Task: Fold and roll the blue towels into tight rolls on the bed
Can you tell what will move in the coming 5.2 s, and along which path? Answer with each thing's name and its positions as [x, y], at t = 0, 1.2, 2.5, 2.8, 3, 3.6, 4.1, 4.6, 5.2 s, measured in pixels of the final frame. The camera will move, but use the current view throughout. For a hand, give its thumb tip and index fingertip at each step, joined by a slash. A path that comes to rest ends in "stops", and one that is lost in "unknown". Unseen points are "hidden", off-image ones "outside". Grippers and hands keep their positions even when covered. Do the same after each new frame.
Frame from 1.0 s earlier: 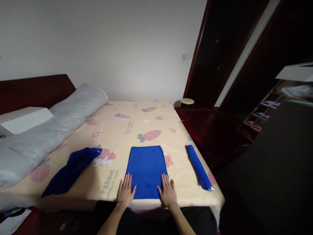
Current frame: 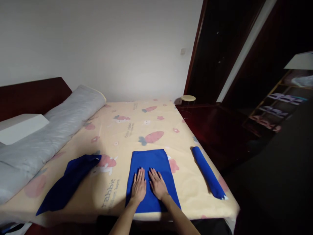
left hand: [144, 180]/[145, 170] [141, 160]/[138, 153] [148, 165]/[148, 157] [141, 167]/[140, 160] [137, 169]/[135, 162] [132, 198]/[131, 187] [137, 217]/[145, 203] [125, 212]/[132, 205] [125, 205]/[127, 205]
right hand: [150, 181]/[148, 171] [153, 161]/[154, 154] [150, 163]/[150, 156] [157, 163]/[159, 156] [159, 166]/[162, 158] [168, 191]/[170, 180] [167, 211]/[161, 203] [179, 207]/[172, 202] [178, 199]/[178, 201]

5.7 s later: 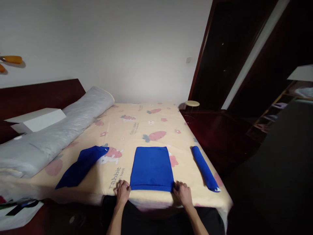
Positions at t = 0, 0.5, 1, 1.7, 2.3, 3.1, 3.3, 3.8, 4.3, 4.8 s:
left hand: [128, 187]/[129, 186] [130, 188]/[133, 189] [138, 187]/[139, 181] [142, 186]/[140, 186] [134, 186]/[137, 184] [142, 184]/[138, 184] [138, 185]/[137, 187] [150, 197]/[151, 185] [131, 192]/[134, 183] [130, 190]/[135, 186]
right hand: [176, 188]/[175, 183] [174, 189]/[171, 188] [165, 188]/[163, 183] [159, 186]/[162, 185] [172, 189]/[168, 185] [148, 201]/[145, 187] [150, 200]/[150, 187] [158, 200]/[156, 188] [172, 195]/[166, 187] [172, 190]/[167, 190]

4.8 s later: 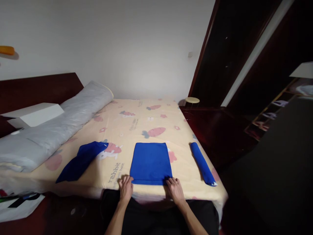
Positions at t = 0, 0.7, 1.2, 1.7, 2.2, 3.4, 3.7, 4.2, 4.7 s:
left hand: [129, 184]/[134, 181] [128, 181]/[130, 181] [131, 181]/[133, 176] [141, 179]/[141, 176] [140, 180]/[143, 178] [137, 181]/[143, 174] [134, 181]/[140, 172] [137, 176]/[137, 168] [137, 178]/[143, 169]
right hand: [170, 184]/[165, 184] [170, 183]/[168, 181] [171, 181]/[171, 179] [164, 179]/[161, 177] [163, 182]/[159, 178] [160, 181]/[157, 174] [163, 181]/[159, 172] [162, 178]/[162, 170] [150, 176]/[148, 169]

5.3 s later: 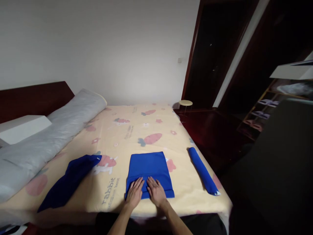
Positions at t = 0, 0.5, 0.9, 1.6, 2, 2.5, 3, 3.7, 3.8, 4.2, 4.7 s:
left hand: [139, 188]/[145, 180] [135, 187]/[138, 179] [137, 191]/[140, 186] [128, 200]/[137, 193] [129, 190]/[133, 188] [129, 190]/[134, 184] [132, 194]/[137, 188] [129, 189]/[134, 185] [132, 189]/[136, 183] [142, 189]/[147, 186] [139, 188]/[144, 181]
right hand: [149, 187]/[147, 179] [164, 182]/[164, 175] [165, 199]/[158, 193] [170, 196]/[164, 191] [170, 187]/[167, 184] [166, 189]/[162, 185] [166, 192]/[160, 185] [167, 187]/[163, 182] [164, 188]/[160, 181] [155, 191]/[150, 186] [153, 189]/[149, 183]

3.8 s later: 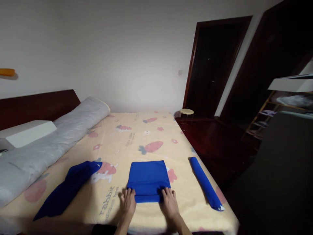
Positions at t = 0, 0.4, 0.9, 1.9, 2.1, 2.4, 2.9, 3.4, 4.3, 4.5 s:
left hand: [131, 199]/[136, 193] [141, 200]/[146, 196] [138, 199]/[144, 192] [136, 195]/[138, 185] [138, 194]/[142, 185] [140, 193]/[143, 183] [142, 189]/[146, 179] [139, 190]/[147, 182] [144, 201]/[149, 193] [135, 204]/[140, 194]
right hand: [165, 200]/[160, 192] [155, 203]/[150, 197] [153, 201]/[149, 193] [159, 191]/[160, 183] [154, 193]/[153, 183] [153, 188]/[152, 181] [150, 188]/[149, 180] [151, 190]/[146, 181] [154, 205]/[147, 195] [164, 202]/[159, 193]

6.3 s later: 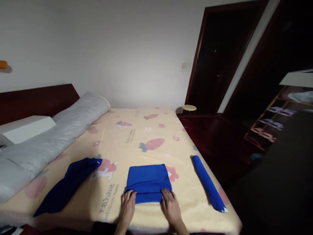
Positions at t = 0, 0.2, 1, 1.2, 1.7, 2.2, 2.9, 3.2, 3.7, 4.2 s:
left hand: [134, 197]/[137, 192] [135, 199]/[141, 192] [137, 194]/[140, 188] [132, 194]/[133, 188] [128, 182]/[126, 180] [126, 181]/[127, 178] [140, 188]/[142, 183] [138, 188]/[140, 180] [143, 184]/[143, 176] [139, 183]/[139, 174]
right hand: [163, 199]/[158, 189] [157, 196]/[153, 190] [158, 191]/[155, 185] [167, 188]/[166, 185] [168, 179]/[168, 175] [170, 178]/[169, 172] [156, 187]/[152, 183] [157, 183]/[156, 179] [154, 179]/[156, 173] [157, 181]/[159, 174]

